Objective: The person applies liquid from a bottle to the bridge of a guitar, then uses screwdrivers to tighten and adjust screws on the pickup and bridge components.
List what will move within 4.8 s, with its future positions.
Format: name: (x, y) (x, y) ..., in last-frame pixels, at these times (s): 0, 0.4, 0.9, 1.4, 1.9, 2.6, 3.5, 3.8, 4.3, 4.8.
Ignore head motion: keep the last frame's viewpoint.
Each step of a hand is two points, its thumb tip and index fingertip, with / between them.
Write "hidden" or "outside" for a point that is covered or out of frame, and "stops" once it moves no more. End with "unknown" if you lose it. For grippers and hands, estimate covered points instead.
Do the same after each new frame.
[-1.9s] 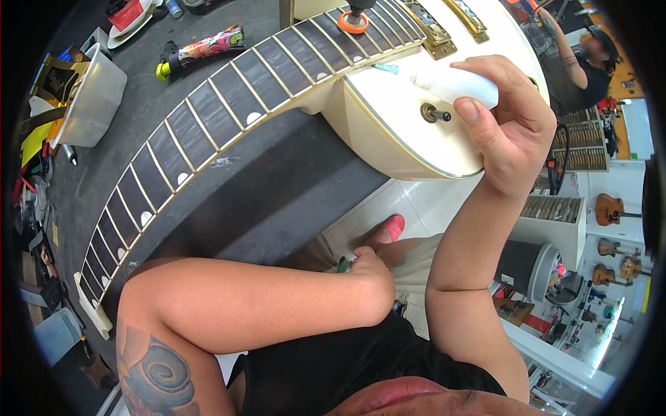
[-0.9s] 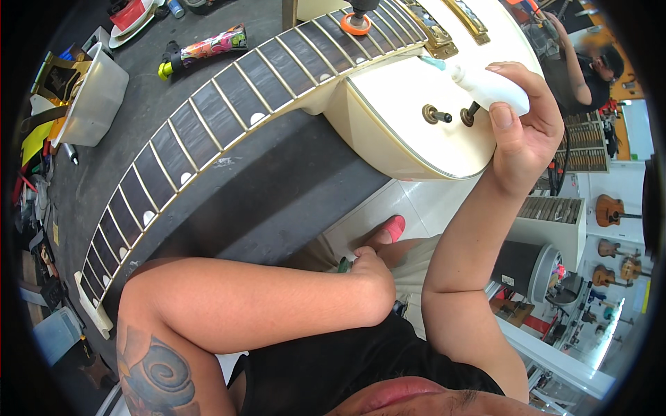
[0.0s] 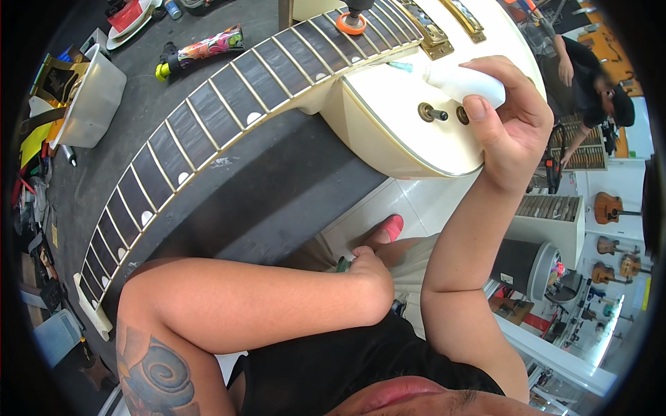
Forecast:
small white squeeze bottle with teal tip: (465, 84) (477, 81) (489, 79) (491, 67) (476, 59) (476, 62) (466, 78) (461, 76) stops
left hand: (349, 307)/(357, 295) (353, 306)/(357, 294) (353, 299)/(364, 286) (398, 291)/(411, 262) (372, 183)/(339, 121) (408, 223)/(411, 153) (394, 260)/(401, 246) (386, 265)/(400, 250) (383, 269)/(394, 253) (385, 267)/(390, 254)
right hand: (468, 101)/(472, 66) (479, 97)/(482, 64) (496, 92)/(496, 61) (497, 79)/(499, 57) (479, 67)/(480, 52) (474, 66)/(475, 52) (471, 90)/(469, 64) (468, 90)/(468, 58) (465, 92)/(467, 57) (461, 89)/(466, 58)

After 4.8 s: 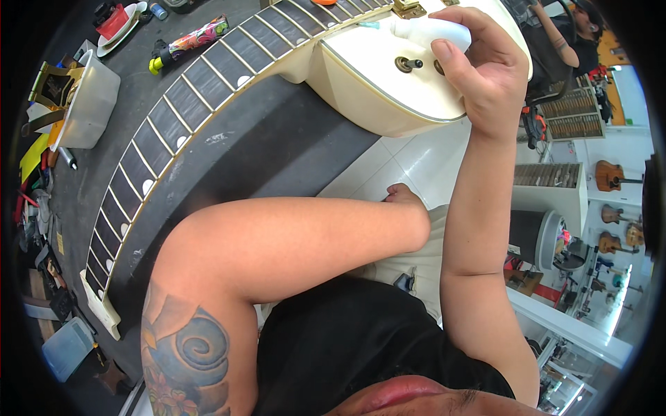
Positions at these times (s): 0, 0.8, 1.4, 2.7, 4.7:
right hand: (435, 43)/(438, 17) (443, 41)/(446, 17) (447, 43)/(450, 15) (438, 44)/(443, 19) (448, 41)/(452, 17)

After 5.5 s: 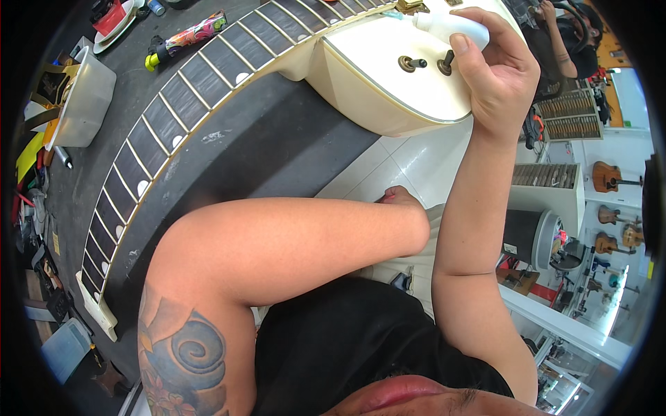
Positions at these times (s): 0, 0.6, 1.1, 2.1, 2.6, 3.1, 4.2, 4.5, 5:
small white squeeze bottle with teal tip: (454, 29) (458, 29) (459, 30) (465, 29) (465, 28) (467, 27) (463, 24) (467, 25) (471, 27)
left hand: (386, 241)/(392, 228) (385, 241)/(389, 228) (385, 241)/(389, 230) (384, 242)/(390, 229) (384, 243)/(388, 230) (383, 243)/(387, 230) (384, 238)/(415, 219) (384, 239)/(415, 218) (385, 248)/(396, 230)
right hand: (455, 39)/(462, 15) (458, 37)/(463, 16) (460, 37)/(463, 15) (464, 35)/(470, 14) (467, 33)/(470, 13) (469, 33)/(471, 12) (462, 31)/(467, 11) (465, 31)/(469, 12) (470, 34)/(474, 15)

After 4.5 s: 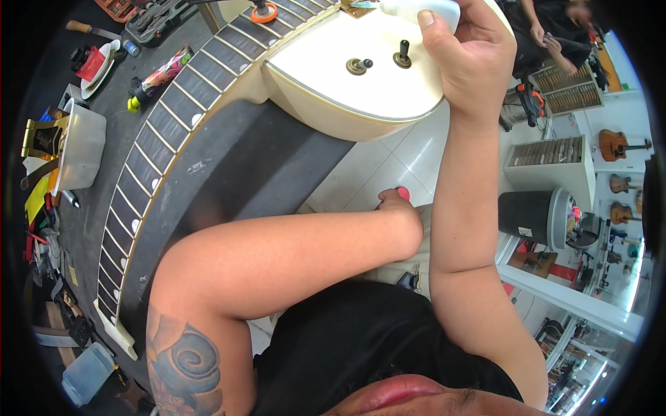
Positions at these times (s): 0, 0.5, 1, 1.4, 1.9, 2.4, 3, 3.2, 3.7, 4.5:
small white squeeze bottle with teal tip: (421, 9) (426, 10) (426, 10) (425, 11) (424, 11) (457, 16) (507, 13) outside outside outside
left hand: (384, 241)/(415, 216) (387, 250)/(398, 229) (384, 242)/(406, 219) (384, 243)/(408, 219) (386, 240)/(411, 219) (396, 252)/(403, 231) (385, 257)/(393, 242) (386, 251)/(386, 245) (386, 237)/(381, 228) (388, 241)/(382, 230)

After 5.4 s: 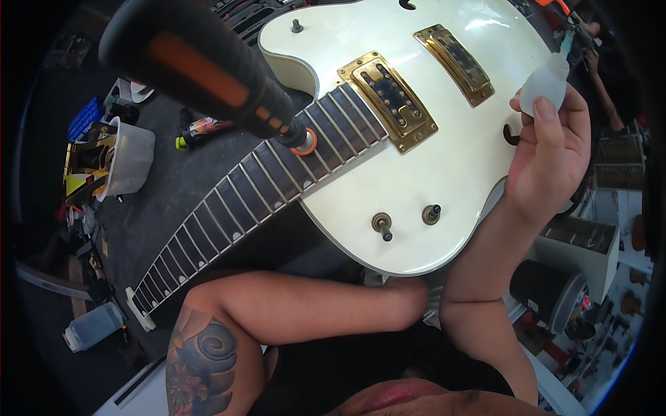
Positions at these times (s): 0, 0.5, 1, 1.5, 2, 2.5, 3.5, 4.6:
small white squeeze bottle with teal tip: (544, 86) (527, 65) (397, 151) (172, 315) (121, 224) (118, 232) stops
white hollow-body electric guitar: (344, 152) (344, 152) (344, 152) (344, 152) (344, 152) (344, 152) (357, 119) (346, 136)
left hand: (396, 299)/(396, 294) (395, 306)/(401, 301) (203, 373)/(180, 326) (192, 349)/(156, 311) (129, 226)/(124, 216) (133, 273)/(136, 264) (161, 305)/(144, 283) (165, 293)/(150, 287)
right hand: (545, 98)/(548, 77) (533, 84)/(534, 64) unknown

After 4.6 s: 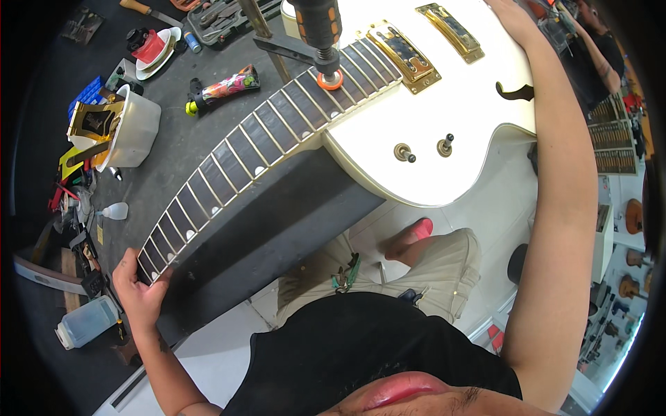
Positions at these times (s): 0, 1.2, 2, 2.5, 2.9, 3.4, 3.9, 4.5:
left hand: (165, 271)/(148, 264) (164, 267)/(146, 259) (160, 259)/(142, 233) (159, 258)/(145, 244) (167, 263)/(149, 261) (263, 276)/(252, 251) (310, 269)/(297, 281) (315, 266)/(311, 280)
right hand: outside outside (362, 96)/(399, 11) (390, 87)/outside (399, 87)/(390, 0) (400, 98)/(391, 1) (405, 99)/(385, 10) (414, 110)/(389, 13)

